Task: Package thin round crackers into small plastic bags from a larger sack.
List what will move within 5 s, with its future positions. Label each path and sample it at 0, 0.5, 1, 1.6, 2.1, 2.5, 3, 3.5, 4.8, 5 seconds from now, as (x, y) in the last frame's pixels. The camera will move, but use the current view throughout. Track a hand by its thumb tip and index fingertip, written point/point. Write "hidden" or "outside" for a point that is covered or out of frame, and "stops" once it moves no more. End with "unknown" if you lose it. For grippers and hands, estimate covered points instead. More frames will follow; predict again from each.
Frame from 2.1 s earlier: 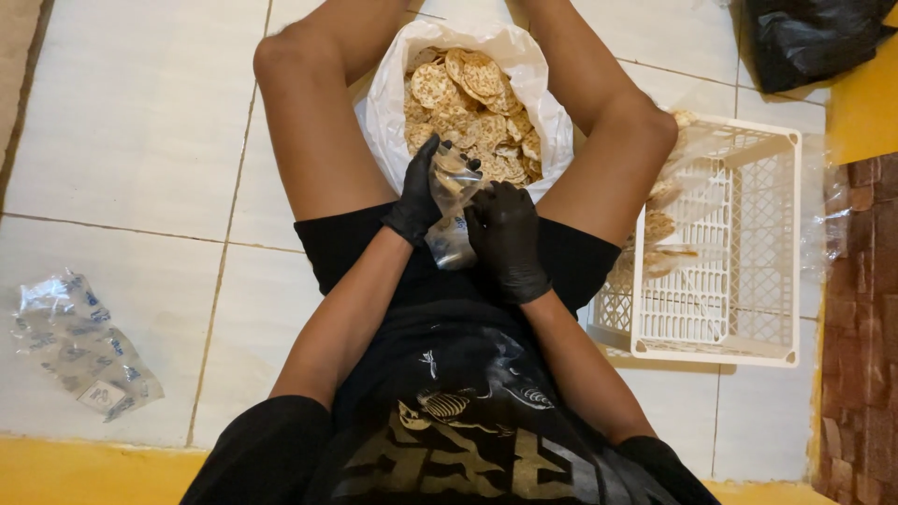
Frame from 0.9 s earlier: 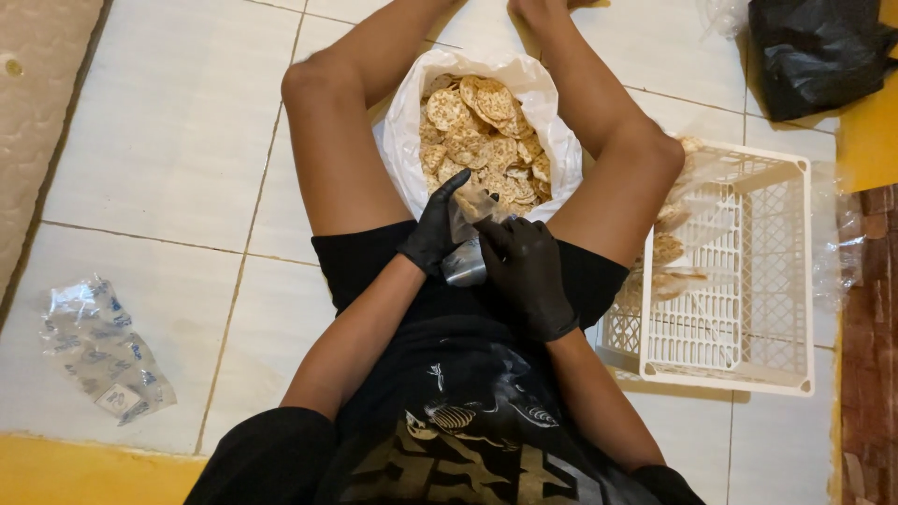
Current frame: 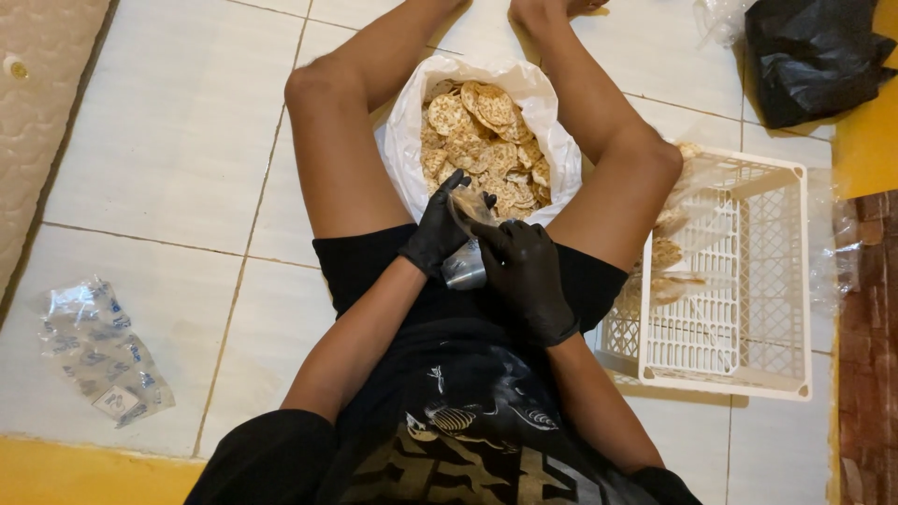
left hand: (465, 173)/(474, 181) (459, 174)/(471, 181) (437, 183)/(469, 175) (434, 176)/(472, 176) (431, 172)/(464, 172) (434, 154)/(476, 160) (435, 167)/(475, 163) (423, 172)/(462, 167) (428, 169)/(458, 172) (428, 168)/(456, 172)
right hand: (476, 245)/(480, 235) (475, 251)/(473, 244) (499, 170)/(508, 145) (479, 197)/(475, 191) (474, 162)/(477, 132) (491, 167)/(495, 156) (500, 192)/(504, 182) (530, 190)/(539, 190) (461, 254)/(472, 232) (460, 250)/(468, 228)

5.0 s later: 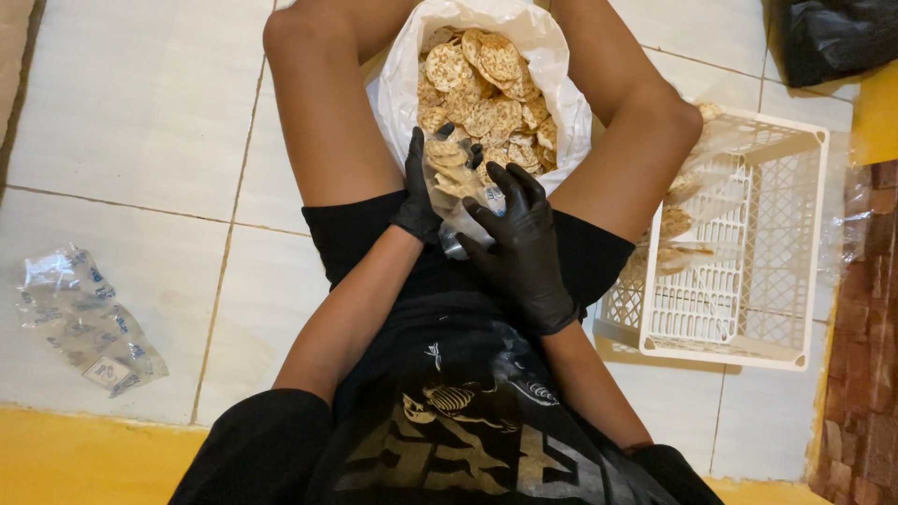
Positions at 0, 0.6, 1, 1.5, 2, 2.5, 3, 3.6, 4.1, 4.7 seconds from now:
left hand: (424, 131)/(455, 136) (431, 129)/(456, 136) (432, 126)/(451, 136) (447, 131)/(464, 118) (443, 127)/(466, 118) (463, 131)/(495, 140) (443, 142)/(471, 148) (416, 126)/(451, 117) (409, 121)/(445, 125) (410, 141)/(439, 123)
right hand: (460, 228)/(469, 203) (466, 216)/(466, 208) (453, 235)/(454, 220) (482, 220)/(533, 173) (490, 209)/(502, 177) (508, 180)/(493, 158) (521, 134)/(527, 119) (448, 121)/(469, 62) (446, 132)/(460, 89) (464, 136)/(465, 97)

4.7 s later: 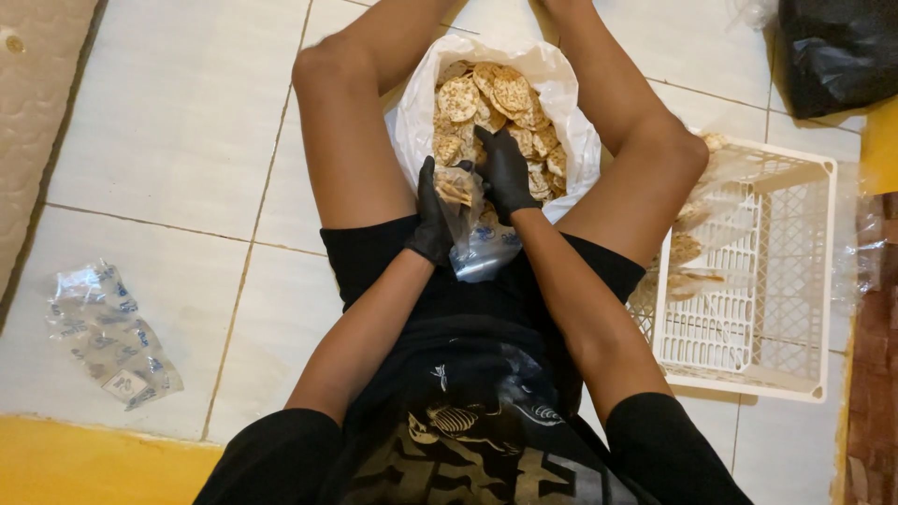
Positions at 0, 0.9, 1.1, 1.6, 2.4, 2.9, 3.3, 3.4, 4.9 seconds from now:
thin round cracker: hidden (523, 191) (525, 211) (492, 236) (466, 232) (461, 229) hidden hidden hidden
left hand: (426, 173)/(454, 156) (435, 169)/(468, 171) (439, 169)/(474, 172) (435, 162)/(467, 165) (443, 167)/(470, 164) (450, 176)/(470, 163) (445, 169)/(477, 159) (445, 168)/(478, 157) (467, 176)/(493, 173)
right hand: (477, 167)/(478, 131) (541, 190)/(550, 192) (550, 217)/(557, 224) (499, 234)/(515, 244) (488, 246)/(484, 242) (482, 251)/(479, 240) (475, 256)/(473, 239) (475, 258)/(474, 240) (517, 232)/(484, 222)

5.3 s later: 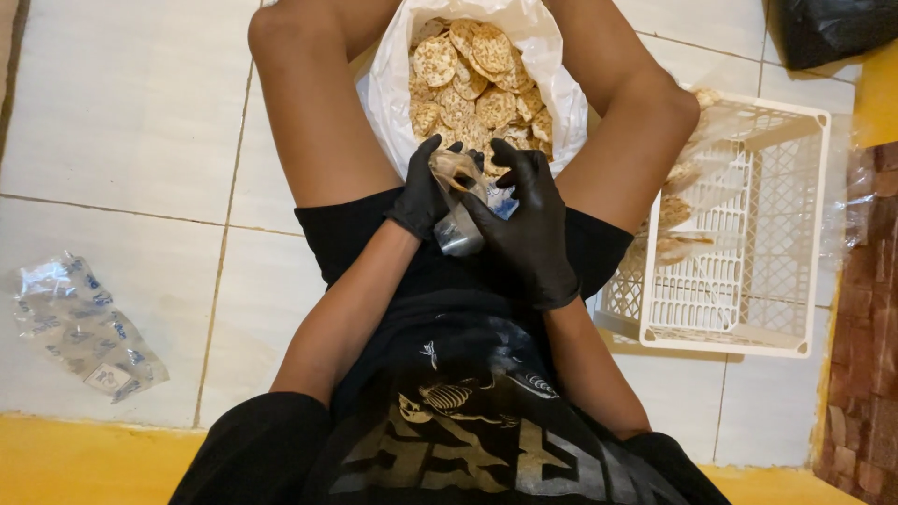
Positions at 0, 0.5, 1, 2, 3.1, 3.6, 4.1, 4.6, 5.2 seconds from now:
thin round cracker: hidden hidden hidden hidden (514, 201) (532, 209) (539, 190) hidden hidden
left hand: (437, 139)/(466, 143) (444, 142)/(464, 149) (445, 147)/(461, 154) (452, 143)/(473, 151) (447, 139)/(467, 153) (446, 133)/(469, 146) (441, 108)/(467, 117) (435, 142)/(458, 150) (438, 143)/(463, 152)
right hand: (463, 193)/(496, 142) (525, 152)/(517, 147) (483, 155)/(484, 116) (472, 138)/(480, 127) (514, 202)/(529, 206) (560, 205)/(556, 195) (551, 197)/(567, 191) (476, 213)/(477, 207) (471, 215)/(486, 180)

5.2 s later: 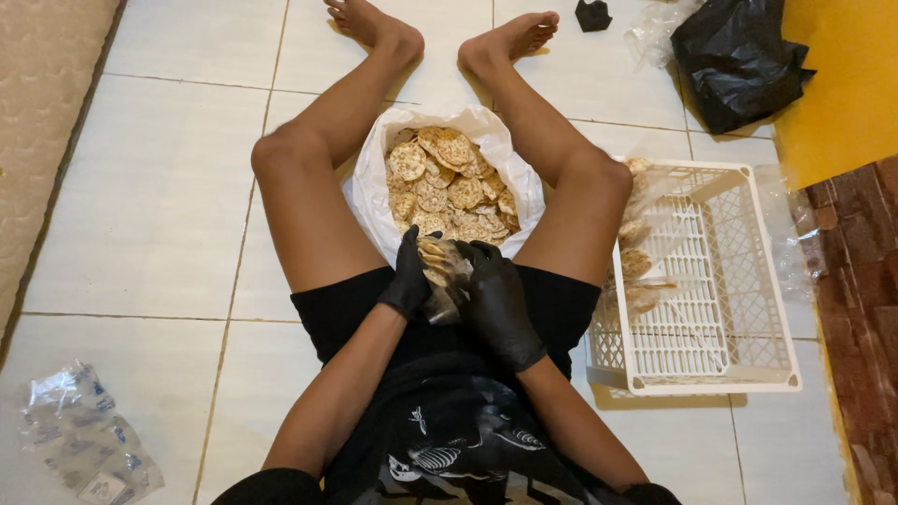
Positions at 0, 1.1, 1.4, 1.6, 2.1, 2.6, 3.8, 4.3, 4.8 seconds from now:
left hand: (416, 227)/(440, 233) (425, 222)/(448, 230) (426, 221)/(448, 230) (427, 221)/(449, 229) (426, 221)/(448, 229) (434, 221)/(449, 230) (444, 221)/(454, 230) (447, 224)/(457, 232) (427, 229)/(445, 231)
right hand: (443, 284)/(454, 253) (445, 290)/(453, 254) (439, 287)/(451, 261) (442, 285)/(450, 275) (447, 285)/(453, 278) (449, 289)/(452, 277) (442, 295)/(451, 270) (444, 299)/(450, 279) (443, 300)/(437, 285)

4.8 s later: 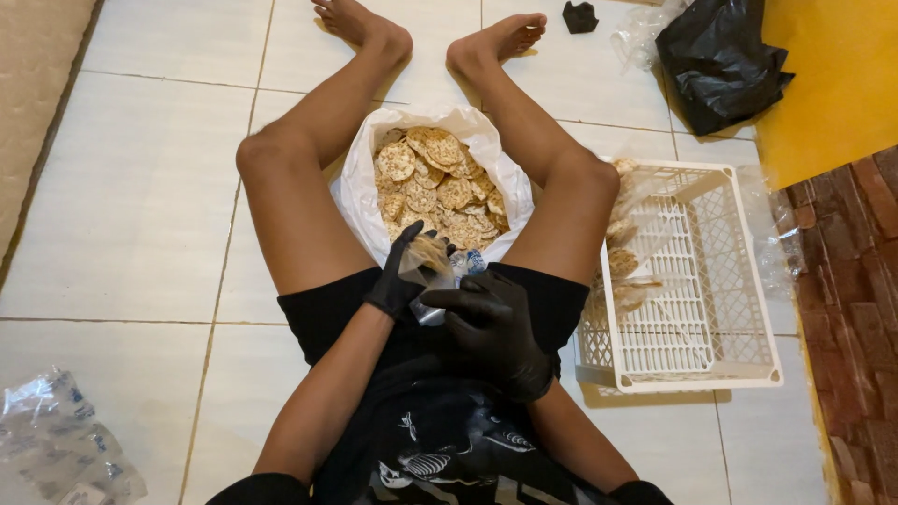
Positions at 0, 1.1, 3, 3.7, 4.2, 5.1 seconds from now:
left hand: (420, 233)/(438, 234) (404, 219)/(431, 213) (392, 213)/(428, 217) (395, 222)/(423, 225) (391, 222)/(419, 226) (393, 214)/(420, 217)
right hand: (440, 305)/(433, 290) (435, 253)/(448, 232) (435, 245)/(446, 231) (442, 249)/(443, 241) (436, 243)/(449, 237) (474, 246)/(484, 237)

